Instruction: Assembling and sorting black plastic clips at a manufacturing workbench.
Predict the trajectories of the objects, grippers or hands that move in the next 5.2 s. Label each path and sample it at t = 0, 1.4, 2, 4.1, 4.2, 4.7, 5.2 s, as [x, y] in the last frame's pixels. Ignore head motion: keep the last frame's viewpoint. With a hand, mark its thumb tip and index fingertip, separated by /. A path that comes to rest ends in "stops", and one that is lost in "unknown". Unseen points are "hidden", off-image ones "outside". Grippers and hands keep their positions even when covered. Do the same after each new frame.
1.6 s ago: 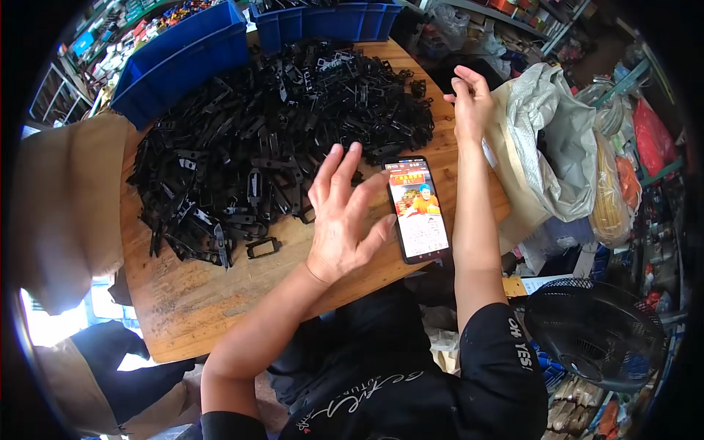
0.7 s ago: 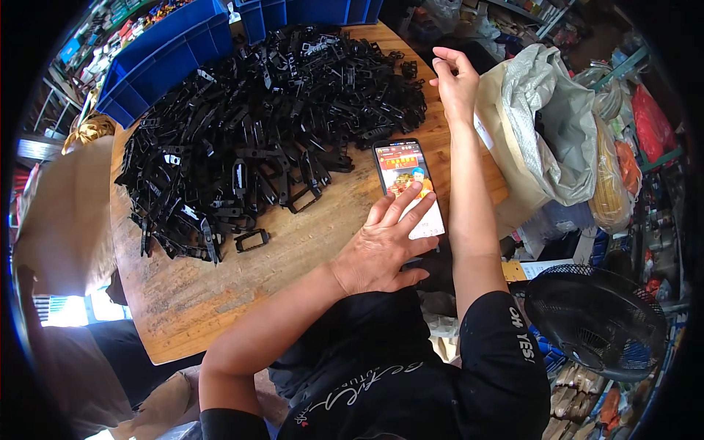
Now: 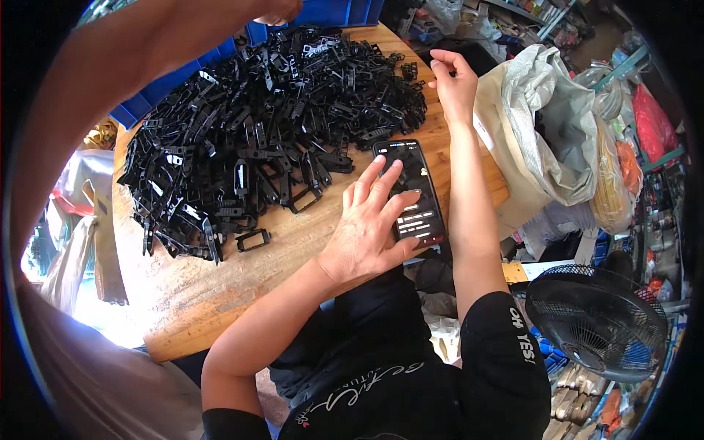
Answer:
long black plastic clip lever: hidden hidden [198, 202] [233, 186] [233, 181] [245, 182] [235, 179]
small black plastic clip insert: hidden hidden hidden [423, 117] [429, 112] [269, 179] [255, 165]
left hand: [409, 241]/[413, 196] [253, 200]/[243, 173] [206, 193]/[201, 181] [212, 201]/[215, 178] [221, 204]/[224, 172] [235, 198]/[233, 167] [227, 194]/[225, 167]
right hand: [433, 60]/[431, 53] [351, 51]/[342, 45] [255, 109]/[248, 104] [431, 120]/[430, 115] [437, 115]/[436, 109] [276, 185]/[282, 176] [261, 170]/[262, 163]

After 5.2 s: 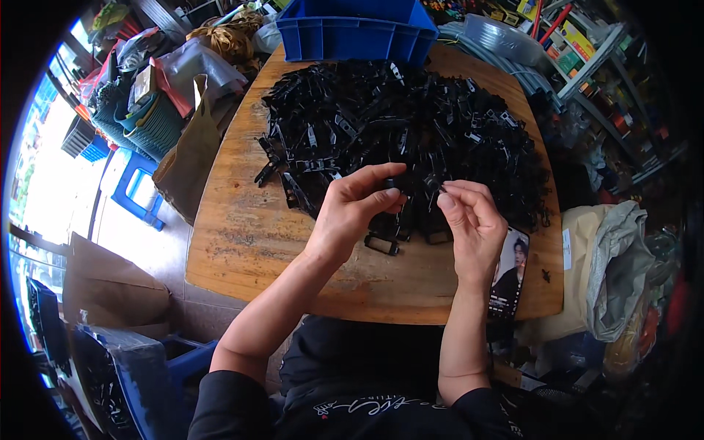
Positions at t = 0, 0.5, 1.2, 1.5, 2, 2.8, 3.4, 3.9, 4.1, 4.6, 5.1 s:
long black plastic clip lever: [408, 184] [419, 196] [420, 208] [406, 197] [427, 224] [427, 223] [351, 190] [379, 207] [376, 203] [380, 204] [392, 218]
small black plastic clip insert: [441, 188] [441, 199] [435, 208] hidden hidden hidden hidden hidden hidden hidden hidden
long black plastic clip lever: hidden hidden hidden hidden hidden hidden [408, 200] [419, 239] [428, 227] [432, 215] [428, 218]
small black plastic clip insert: hidden hidden hidden hidden hidden hidden hidden [543, 216] [549, 223] [473, 231] [448, 218]
left hand: [396, 191]/[402, 167] [408, 208]/[415, 180] [407, 201]/[414, 189] [398, 196]/[408, 180] [415, 231]/[433, 208] [425, 223]/[428, 207] [378, 180]/[383, 164] [416, 217]/[419, 206] [412, 213]/[418, 201] [415, 217]/[419, 194] [421, 228]/[423, 202]
right hand: [446, 196]/[445, 190] [451, 188]/[451, 190] [449, 200]/[461, 188] [439, 250]/[442, 241] [450, 252]/[465, 230] [444, 233]/[445, 220] [423, 192]/[428, 187] [549, 220]/[551, 215] [547, 226]/[548, 221] [472, 235]/[474, 230] [455, 214]/[460, 211]

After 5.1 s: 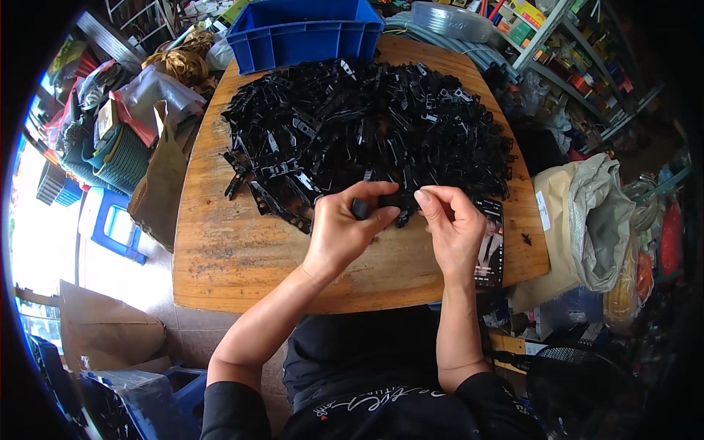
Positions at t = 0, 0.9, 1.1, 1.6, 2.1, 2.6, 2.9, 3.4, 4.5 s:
long black plastic clip lever: [361, 208] [343, 195] [346, 196] [367, 211] [377, 217] [310, 168] [273, 179] [365, 237] hidden
long black plastic clip lever: [396, 201] [383, 189] [386, 191] [397, 210] [399, 211] [316, 165] [279, 179] hidden hidden
black rectangular plastic frame: hidden [431, 201] [434, 203] [414, 215] [410, 211] hidden hidden hidden hidden
long black plastic clip lever: hidden hidden hidden hidden hidden hidden [316, 131] [402, 237] [415, 204]
left hand: [391, 213]/[389, 188] [381, 201]/[382, 176] [383, 206]/[385, 178] [391, 225]/[403, 191] [401, 224]/[404, 197] [282, 144]/[309, 147] [258, 145]/[261, 129] [392, 211]/[395, 201] [397, 211]/[394, 200]
right hand: [422, 193]/[427, 189] [440, 200]/[441, 191] [438, 206]/[440, 193] [421, 223]/[423, 208] [415, 224]/[417, 208] [358, 150]/[345, 145] [329, 139]/[319, 132] [404, 185]/[402, 183] [473, 175]/[478, 166]

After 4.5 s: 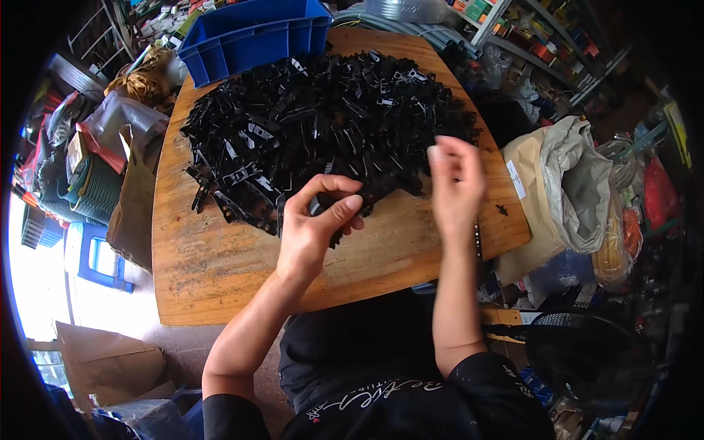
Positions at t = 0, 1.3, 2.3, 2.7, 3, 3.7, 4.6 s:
black rectangular plastic frame: hidden hidden [398, 183] [382, 192] [362, 195] hidden hidden
long black plastic clip lever: [380, 189] [368, 195] [359, 189] [352, 192] [343, 192] hidden hidden
small black plastic clip insert: hidden [361, 240] [361, 240] [361, 240] [361, 240] [361, 240] [371, 227]
left hand: [361, 198]/[358, 188] [367, 203]/[366, 183] [342, 202]/[349, 174] [359, 200]/[360, 178] [344, 191]/[337, 173] [247, 22]/[252, 20] [313, 203]/[320, 166]
right hand: [437, 153]/[442, 143] [389, 182]/[395, 177] [389, 201]/[405, 161] [376, 205]/[386, 179] [372, 201]/[365, 186] [389, 196]/[385, 183] [381, 243]/[382, 234]

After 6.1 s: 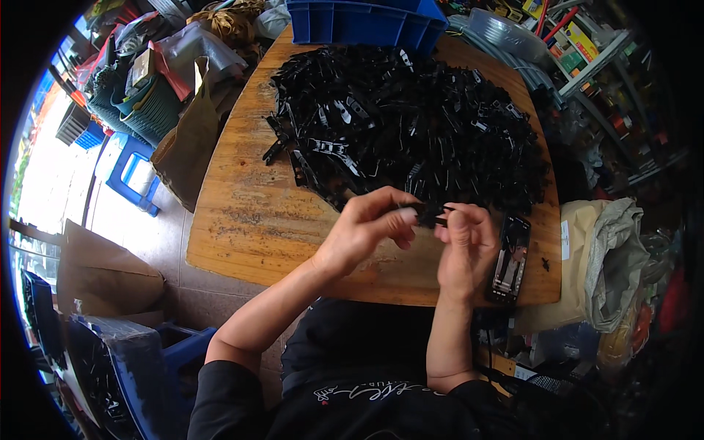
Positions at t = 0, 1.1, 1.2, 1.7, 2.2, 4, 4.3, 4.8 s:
long black plastic clip lever: [419, 213] [418, 207] [417, 202] [424, 229] [419, 225] [373, 203] [376, 209] [363, 209]
black rectangular plastic frame: hidden [480, 207] [484, 206] [447, 237] [434, 228] hidden hidden hidden
long black plastic clip lever: hidden hidden hidden hidden hidden [413, 215] [420, 217] [408, 230]
small black plastic clip insert: hidden hidden hidden hidden hidden [465, 224] [457, 229] [423, 258]
left hand: [411, 214]/[416, 208] [402, 200]/[407, 190] [402, 202]/[407, 187] [419, 237]/[432, 215] [418, 236]/[419, 215] [397, 207]/[409, 204] [402, 213]/[412, 206] [391, 210]/[396, 199]
right hand: [452, 213]/[448, 211] [481, 209]/[486, 196] [485, 210]/[490, 196] [448, 235]/[457, 226] [448, 230]/[429, 215] [470, 233]/[465, 226] [461, 235]/[457, 227] [428, 267]/[433, 259]

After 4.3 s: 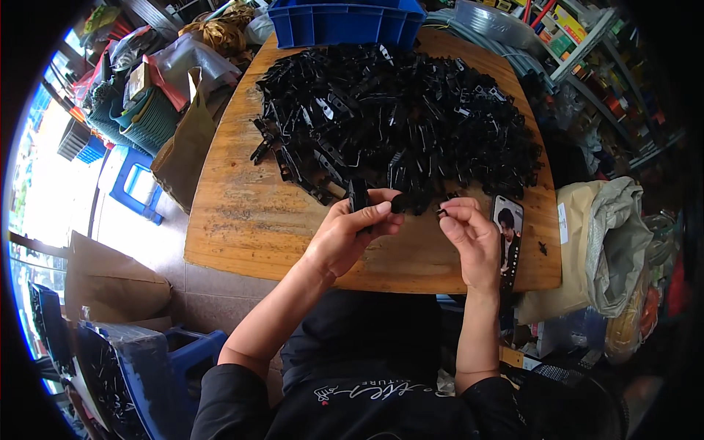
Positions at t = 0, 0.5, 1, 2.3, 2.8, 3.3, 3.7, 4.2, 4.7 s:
long black plastic clip lever: [359, 198] [346, 199] [346, 202] [386, 225] [360, 218] [361, 218] [391, 228] [376, 226] [280, 216]
long black plastic clip lever: [403, 203] [392, 217] [394, 205] [418, 223] [403, 215] [402, 215] [426, 235] [415, 239] [387, 214]
small black plastic clip insert: [442, 213] [411, 245] [443, 223] [438, 219] hidden hidden hidden hidden hidden
black rectangular plastic frame: hidden [455, 204] [455, 204] [455, 204] [451, 219] [450, 218] [448, 242] [435, 247] hidden
left hand: [383, 200]/[395, 194] [373, 198]/[379, 187] [376, 207]/[379, 197] [414, 232]/[412, 212] [389, 226]/[391, 204] [388, 230]/[391, 205] [414, 248]/[422, 222] [409, 235]/[405, 209] [255, 203]/[262, 195]
right hand: [446, 219]/[442, 211] [417, 254]/[422, 246] [456, 233]/[455, 226] [432, 223]/[449, 217] [459, 212]/[463, 201] [448, 228]/[456, 204] [447, 256]/[458, 239] [434, 254]/[425, 238] [353, 134]/[346, 125]

